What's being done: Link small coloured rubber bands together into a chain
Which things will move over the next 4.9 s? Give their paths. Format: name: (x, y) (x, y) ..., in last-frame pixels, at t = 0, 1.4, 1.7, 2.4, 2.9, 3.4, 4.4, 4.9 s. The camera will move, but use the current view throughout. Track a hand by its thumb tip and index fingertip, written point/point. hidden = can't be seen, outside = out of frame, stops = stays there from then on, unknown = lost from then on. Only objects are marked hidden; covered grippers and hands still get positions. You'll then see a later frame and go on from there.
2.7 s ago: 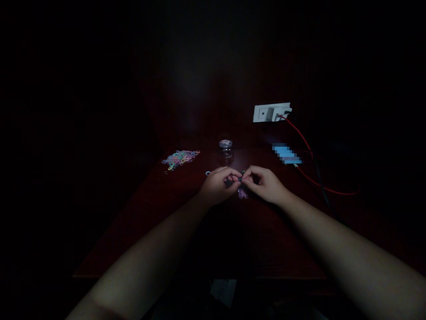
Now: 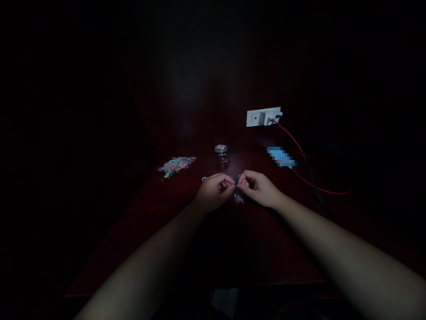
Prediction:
small blue rubber band: hidden hidden hidden (235, 186) (235, 186) (232, 186) (199, 189) (202, 196)
left hand: (233, 186)/(235, 184) (234, 187)/(235, 184) (233, 186)/(234, 184) (233, 186)/(234, 184) (233, 186)/(233, 186) (228, 186)/(229, 186) (197, 191)/(196, 191) (201, 199)/(196, 198)

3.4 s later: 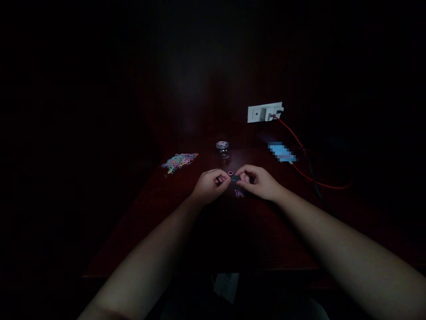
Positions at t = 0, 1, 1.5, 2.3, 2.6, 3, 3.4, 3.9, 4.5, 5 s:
small blue rubber band: (232, 180) (200, 184) (203, 191) (203, 191) (203, 191) (203, 191) (203, 191) (203, 191) (203, 191) hidden
small blue rubber band: hidden hidden hidden hidden hidden hidden hidden hidden (176, 169) (217, 177)
left hand: (229, 180)/(230, 181) (199, 186)/(198, 186) (203, 194)/(198, 193) (207, 190)/(201, 191) (207, 189)/(202, 189) (189, 176)/(185, 181) (182, 176)/(174, 173) (178, 174)/(174, 172) (177, 171)/(177, 172) (217, 178)/(216, 178)

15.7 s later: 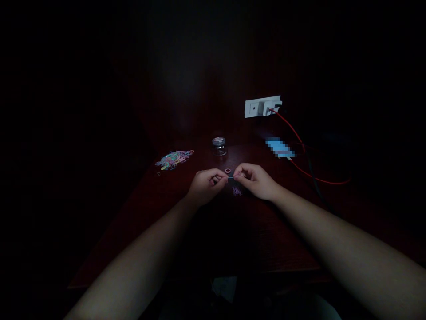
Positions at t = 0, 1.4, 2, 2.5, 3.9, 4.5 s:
small blue rubber band: (230, 178) (207, 165) (196, 187) (199, 189) stops
left hand: (228, 179)/(228, 180) (206, 169)/(205, 171) (194, 185)/(191, 189) (196, 185)/(192, 189) (203, 190)/(200, 186) (200, 175)/(193, 178)

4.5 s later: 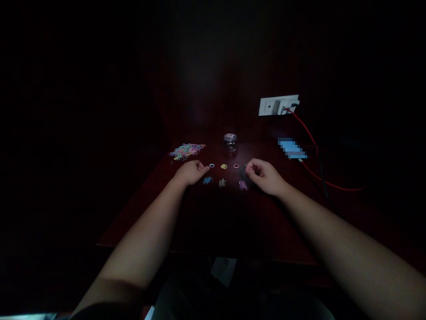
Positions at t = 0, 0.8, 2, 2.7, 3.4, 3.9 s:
left hand: (210, 168)/(203, 170) (193, 163)/(186, 162) (234, 175)/(233, 169) (215, 182)/(213, 174) (213, 172)/(213, 169) (211, 178)/(214, 176)

